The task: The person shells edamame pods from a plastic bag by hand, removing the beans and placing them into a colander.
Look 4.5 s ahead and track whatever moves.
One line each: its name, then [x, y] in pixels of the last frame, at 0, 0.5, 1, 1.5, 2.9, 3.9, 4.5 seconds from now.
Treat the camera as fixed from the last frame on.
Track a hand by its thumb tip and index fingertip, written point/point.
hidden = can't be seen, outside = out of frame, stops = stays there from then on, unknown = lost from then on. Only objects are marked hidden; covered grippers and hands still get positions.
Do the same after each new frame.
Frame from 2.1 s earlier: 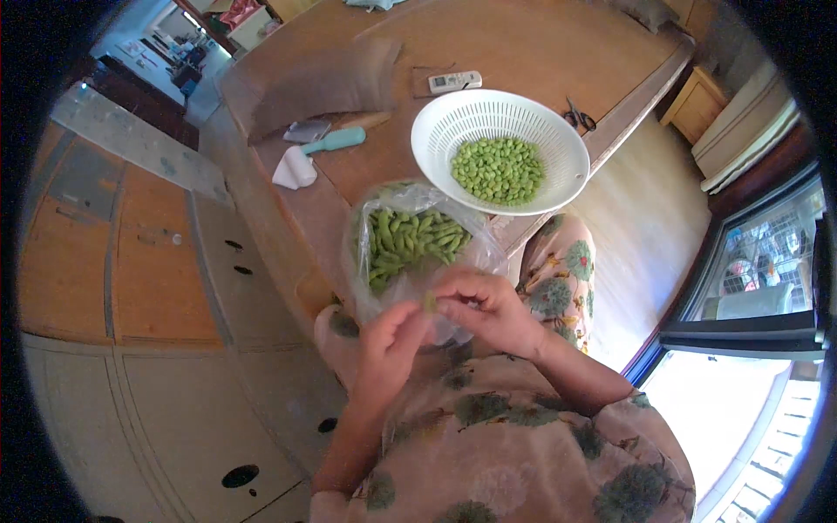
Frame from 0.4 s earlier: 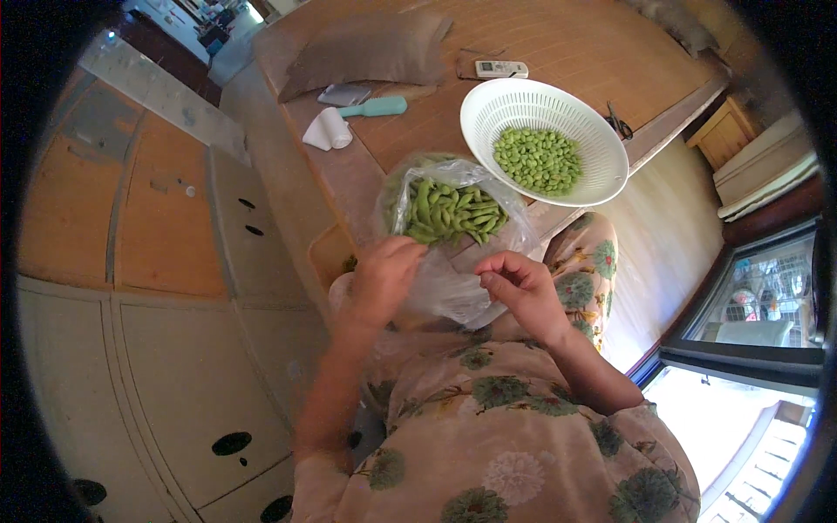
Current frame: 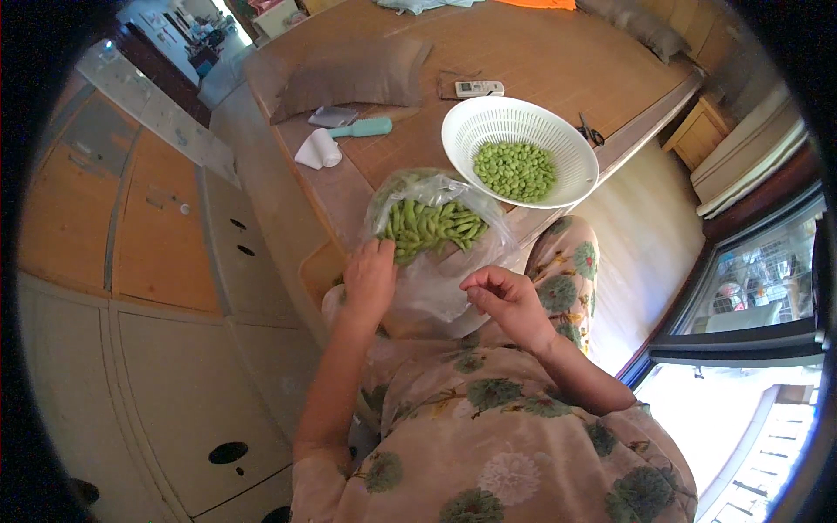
green edamame pod: hidden [422, 242] [445, 265] [435, 273] [450, 276] [443, 268] [445, 271]
left hand: [392, 267]/[390, 253] [425, 252]/[422, 234] [444, 264]/[440, 245] [443, 290]/[450, 277] [451, 292]/[445, 287] [438, 278]/[446, 293] [440, 280]/[434, 292]
right hand: [471, 292]/[465, 288] [474, 296]/[468, 291] [457, 287]/[454, 287] [452, 303]/[455, 294] [459, 276]/[450, 272] [455, 276]/[450, 263] [454, 281]/[444, 264]

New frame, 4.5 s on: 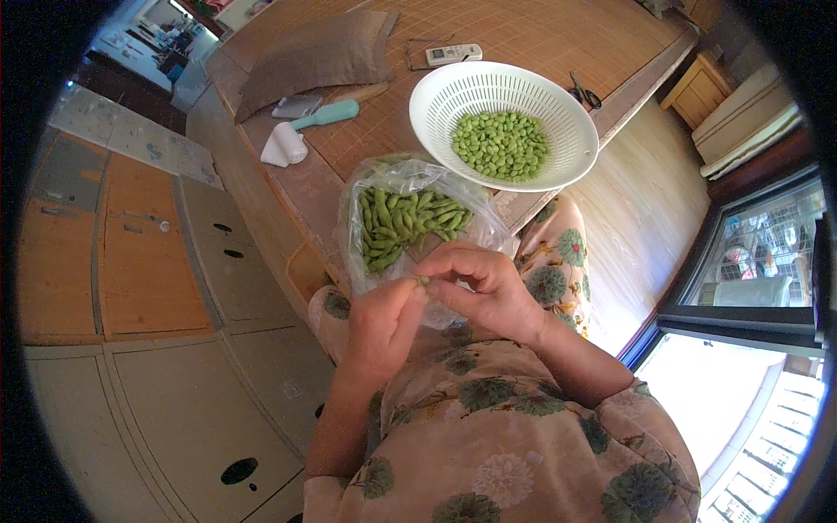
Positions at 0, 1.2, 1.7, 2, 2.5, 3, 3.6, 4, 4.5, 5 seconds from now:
green edamame pod: [422, 280] [428, 273] [424, 275] [424, 273] [425, 267] [424, 269] [419, 270] [418, 268] [365, 254] hidden
left hand: [417, 291]/[414, 303] [425, 294]/[419, 277] [412, 279]/[427, 289] [411, 283]/[428, 288] [417, 280]/[431, 286] [420, 288]/[432, 285] [415, 287]/[425, 295] [413, 290]/[415, 295] [368, 278]/[376, 266] [287, 289]/[284, 287]
right hand: [434, 292]/[420, 274] [439, 278]/[433, 276] [436, 276]/[428, 278] [436, 276]/[428, 274] [437, 289]/[437, 270] [441, 282]/[439, 269] [439, 289]/[434, 274] [432, 294]/[428, 280] [489, 201]/[488, 184] [513, 196]/[507, 178]

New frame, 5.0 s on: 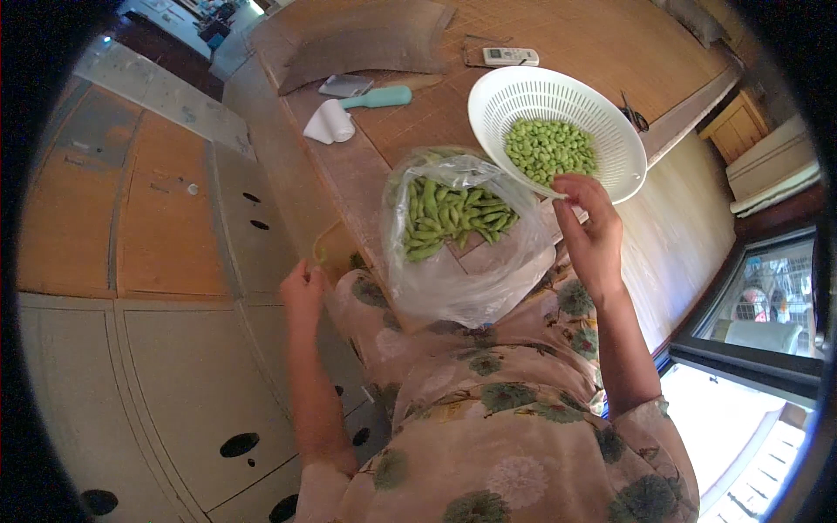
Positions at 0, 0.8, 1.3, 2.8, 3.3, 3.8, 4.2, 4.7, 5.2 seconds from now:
green edamame pod: hidden hidden [464, 266] [476, 283] [475, 286] [478, 288] [498, 299] [492, 294] [489, 283]
left hand: [317, 266]/[312, 264] [419, 259]/[419, 246] [455, 289]/[455, 281] [460, 300]/[462, 283] [471, 305]/[467, 284] [471, 305]/[469, 285] [494, 315]/[488, 311] [489, 304]/[485, 290] [477, 286]/[484, 287]
right hand: [563, 205]/[560, 187] [512, 277]/[512, 273] [484, 286]/[476, 262] [494, 293]/[489, 277] [487, 295]/[480, 286] [486, 295]/[483, 293] [501, 310]/[504, 304] [500, 296]/[504, 296] [502, 290]/[503, 288]

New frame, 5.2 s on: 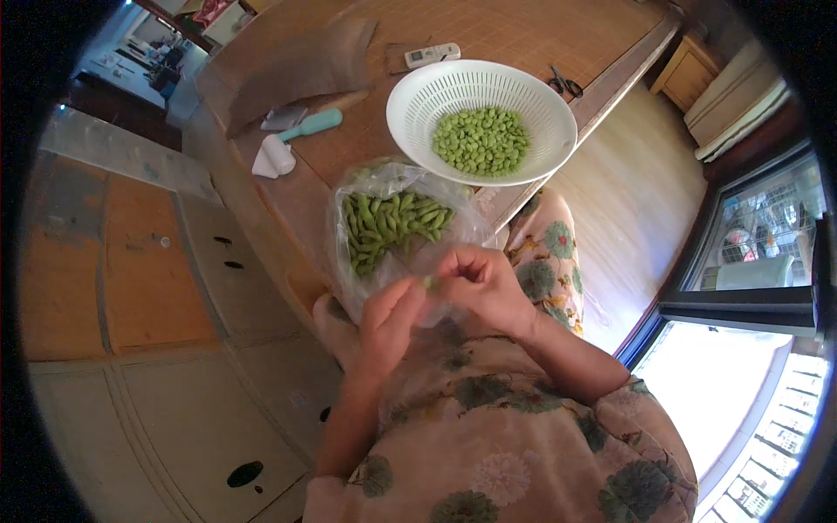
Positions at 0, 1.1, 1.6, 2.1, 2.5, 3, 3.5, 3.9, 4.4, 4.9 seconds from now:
green edamame pod: [429, 282] [414, 278] [420, 278] [407, 264] [424, 273] [430, 285] [434, 280] [430, 280] [435, 283] [442, 281]
left hand: [416, 288]/[428, 288] [409, 287]/[413, 283] [416, 286]/[421, 285] [401, 280]/[422, 271] [419, 290]/[418, 276] [423, 297]/[419, 285] [421, 290]/[427, 297] [412, 284]/[423, 305] [434, 294]/[426, 286] [432, 293]/[426, 296]
right hand: [443, 287]/[443, 285] [429, 288]/[423, 274] [434, 286]/[431, 274] [496, 171]/[494, 152] [432, 277]/[427, 267] [441, 292]/[432, 280] [436, 295]/[430, 284] [435, 295]/[430, 279] [444, 290]/[436, 280] [444, 291]/[436, 287]

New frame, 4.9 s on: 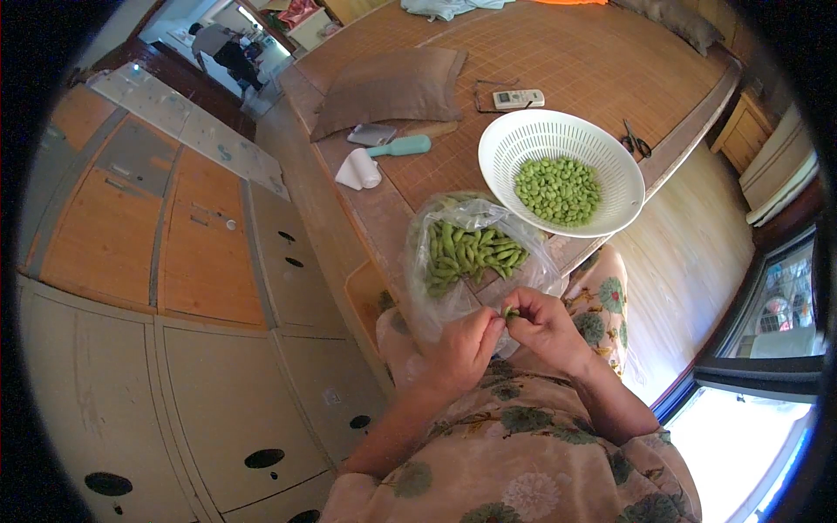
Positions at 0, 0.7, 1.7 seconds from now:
left hand: [500, 323]/[493, 325] [495, 319]/[495, 340] [490, 306]/[493, 321]

